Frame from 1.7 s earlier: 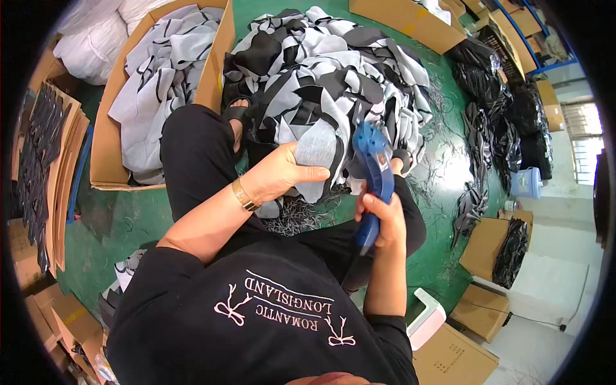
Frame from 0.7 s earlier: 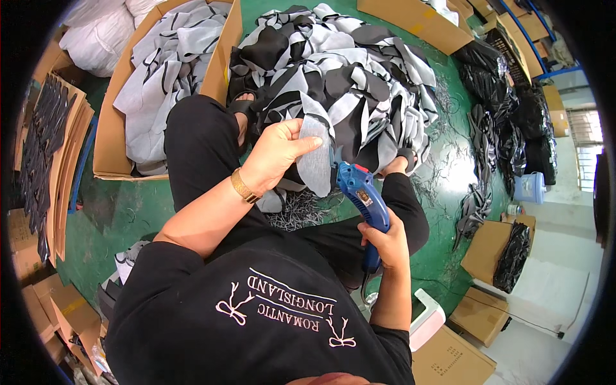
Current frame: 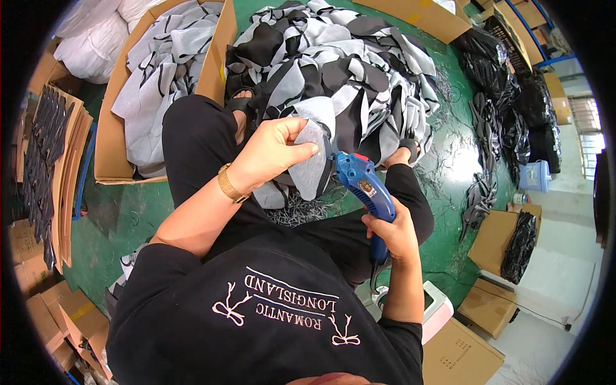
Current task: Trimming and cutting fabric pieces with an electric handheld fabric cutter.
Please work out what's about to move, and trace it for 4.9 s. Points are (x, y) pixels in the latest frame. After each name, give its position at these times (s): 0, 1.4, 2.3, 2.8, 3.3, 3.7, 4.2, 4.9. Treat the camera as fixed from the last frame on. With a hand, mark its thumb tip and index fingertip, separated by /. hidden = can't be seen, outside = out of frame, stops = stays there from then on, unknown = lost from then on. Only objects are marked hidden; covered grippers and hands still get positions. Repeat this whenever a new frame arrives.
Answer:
blue electric fabric cutter: (371, 193) (375, 184) (372, 181) (411, 175) (420, 156) (423, 153) (396, 144) (371, 152)
gray and black fabric piece: (311, 154) (307, 160) (307, 158) (162, 68) hidden hidden hidden hidden
gray and black fabric piece: hidden (344, 123) (344, 123) (344, 123) (344, 123) (338, 115) (357, 124) (300, 128)
left hand: (315, 146)/(299, 147) (308, 135)/(317, 134) (307, 131)/(311, 119) (118, 81)/(117, 72) (338, 136)/(339, 132) (354, 129)/(350, 129) (341, 128)/(342, 129) (310, 126)/(313, 125)
right hand: (365, 220)/(367, 203) (365, 212)/(366, 197) (363, 209)/(363, 194) (399, 195)/(400, 185) (416, 170)/(408, 164) (421, 170)/(408, 163) (382, 159)/(387, 152) (362, 180)/(367, 167)

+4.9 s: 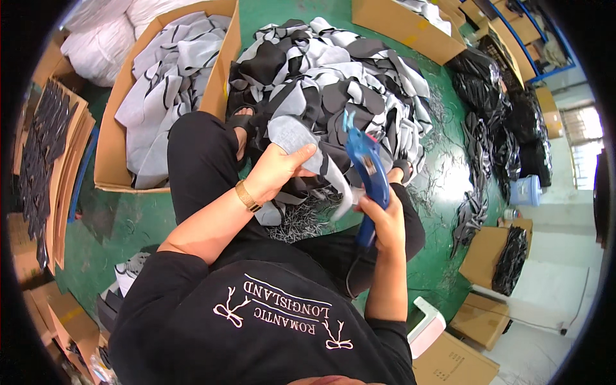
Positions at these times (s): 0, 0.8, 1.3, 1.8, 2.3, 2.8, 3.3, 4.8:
blue electric fabric cutter: (369, 173) (353, 210) (356, 205) (355, 209) (351, 159) (356, 208) (353, 210) (368, 198)
gray and black fabric piece: (303, 149) (291, 137) (293, 140) (298, 151) (317, 169) (300, 147) (303, 153) (311, 177)
left hand: (313, 148)/(315, 147) (314, 149)/(315, 141) (316, 158)/(317, 146) (308, 172)/(312, 147) (323, 188)/(332, 174) (309, 146)/(308, 137) (315, 156)/(314, 142) (322, 150)/(327, 142)
right hand: (360, 200)/(365, 188) (346, 237)/(350, 223) (349, 233)/(354, 220) (352, 237)/(355, 221) (334, 191)/(349, 176) (348, 234)/(351, 218) (347, 239)/(351, 222) (362, 227)/(355, 214)

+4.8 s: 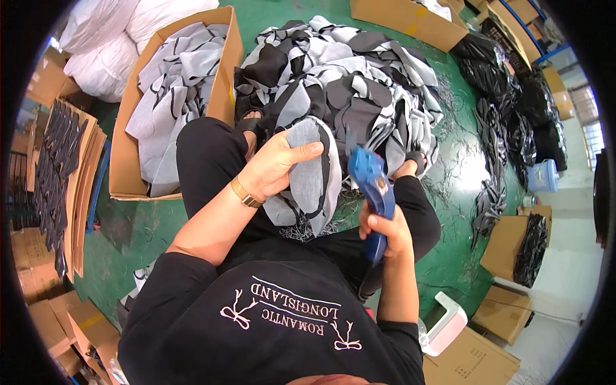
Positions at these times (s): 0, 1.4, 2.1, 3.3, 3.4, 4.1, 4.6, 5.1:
blue electric fabric cutter: (375, 191) (384, 185) (368, 211) (366, 206) (365, 203) (355, 161) (379, 175) (369, 200)
gray and black fabric piece: (314, 173) (316, 172) (315, 167) (304, 174) (304, 172) (332, 197) (314, 152) (304, 140)
left hand: (321, 145)/(327, 136) (324, 138)/(333, 134) (313, 139)/(314, 129) (309, 175)/(317, 162) (308, 181)/(313, 169) (320, 154)/(343, 165) (317, 136)/(324, 133) (326, 148)/(327, 133)
right hand: (370, 220)/(364, 208) (374, 214)/(372, 203) (361, 235)/(370, 226) (362, 234)/(363, 218) (361, 233)/(362, 215) (346, 198)/(352, 177) (369, 203)/(373, 187) (360, 231)/(364, 215)

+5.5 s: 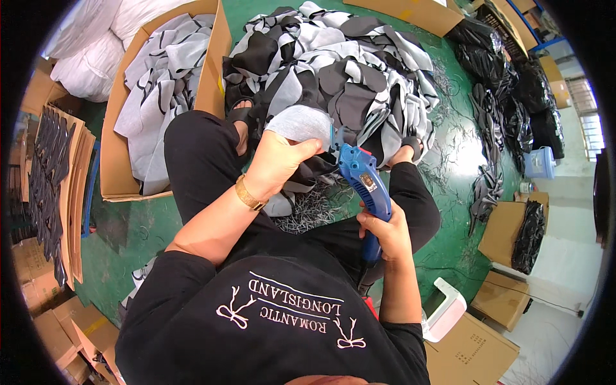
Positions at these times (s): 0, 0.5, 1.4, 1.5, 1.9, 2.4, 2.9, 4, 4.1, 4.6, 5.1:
blue electric fabric cutter: (369, 188) (371, 190) (345, 141) (348, 144) (368, 209) (365, 208) (372, 186) (383, 162) (384, 162) (359, 153) (348, 144)
gray and black fabric piece: (301, 132) (304, 139) (317, 161) (317, 163) (321, 155) (326, 150) (323, 151) (318, 162) (318, 163) (319, 164) (316, 171)
left hand: (319, 141)/(321, 123) (307, 152)/(321, 139) (332, 157)/(339, 145) (332, 155)/(339, 144) (321, 147)/(332, 136) (327, 157)/(338, 141) (329, 164)/(341, 144) (308, 131)/(315, 131) (307, 131)/(314, 131) (308, 133)/(315, 133) (309, 139)/(320, 137)
right hand: (359, 217)/(363, 201) (365, 224)/(366, 206) (337, 177)/(349, 161) (340, 179)/(349, 163) (364, 236)/(359, 223) (359, 238)/(357, 226) (366, 217)/(360, 205) (374, 189)/(374, 176) (374, 189)/(374, 176) (349, 184)/(356, 171) (339, 176)/(342, 161)

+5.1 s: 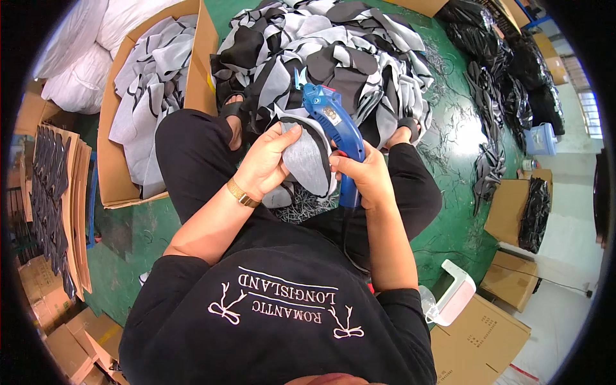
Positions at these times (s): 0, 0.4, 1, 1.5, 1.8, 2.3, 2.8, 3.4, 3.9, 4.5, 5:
blue electric fabric cutter: (338, 127) (340, 126) (361, 179) (359, 182) (359, 182) (357, 180) (399, 137) (411, 130) (401, 119) (371, 131) (360, 130)
gray and black fabric piece: (308, 157) (309, 158) (299, 140) (299, 142) (297, 161) (291, 173) (264, 131) hidden hidden (121, 123) (121, 123)
gray and black fabric piece: (277, 197) (277, 197) (277, 197) (277, 197) (277, 197) (277, 197) (277, 197) (277, 197) (255, 186) (315, 183) (312, 188)
left hand: (297, 125)/(309, 123) (298, 127)/(309, 125) (299, 134)/(302, 125) (301, 142)/(303, 133) (299, 153)/(289, 152) (291, 170)/(282, 163) (224, 122)/(229, 111) (297, 145)/(298, 149) (281, 204)/(288, 196) (318, 181)/(316, 171) (309, 181)/(315, 180)
right hand: (332, 160)/(334, 145) (334, 159)/(337, 149) (361, 207)/(363, 191) (361, 212)/(360, 197) (359, 211)/(359, 194) (360, 211)/(357, 195) (392, 161)/(385, 151) (407, 147)/(398, 140) (402, 140)/(389, 136) (364, 160)/(364, 141) (349, 150)/(353, 142)

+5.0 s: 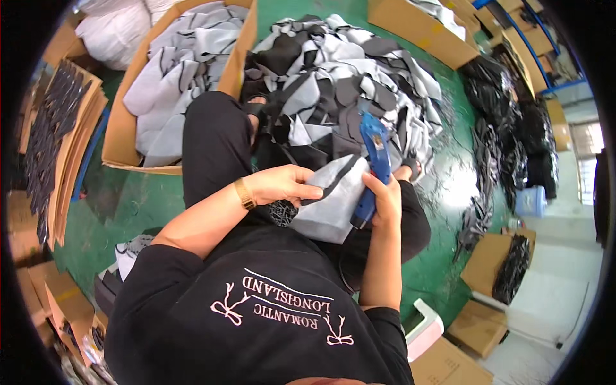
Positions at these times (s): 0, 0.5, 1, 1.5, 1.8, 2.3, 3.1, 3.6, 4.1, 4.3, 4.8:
blue electric fabric cutter: (376, 160) (339, 157) (365, 185) (358, 195) (360, 195) (368, 184) (368, 192) (364, 199) (364, 196) (367, 186) (361, 148)
gray and black fabric piece: (330, 197) (305, 147) (302, 125) (305, 124) (302, 119) (311, 134) (313, 132) (316, 124) (319, 140) (322, 144) (332, 178)
left hand: (324, 193)/(327, 194) (323, 160)/(327, 154) (315, 132)/(317, 126) (324, 132)/(325, 127) (325, 136)/(326, 131) (326, 154)/(329, 138) (324, 137)/(323, 126) (326, 136)/(327, 126) (327, 149)/(331, 138) (328, 155)/(333, 140) (343, 164)/(348, 153)
right hand: (363, 175)/(367, 169) (326, 183)/(343, 170) (355, 211)/(360, 197) (351, 221)/(359, 211) (353, 220)/(361, 209) (360, 210)/(364, 197) (359, 217)/(364, 202) (356, 225)/(361, 211) (356, 223)/(360, 209) (357, 214)/(360, 200) (343, 181)/(356, 167)

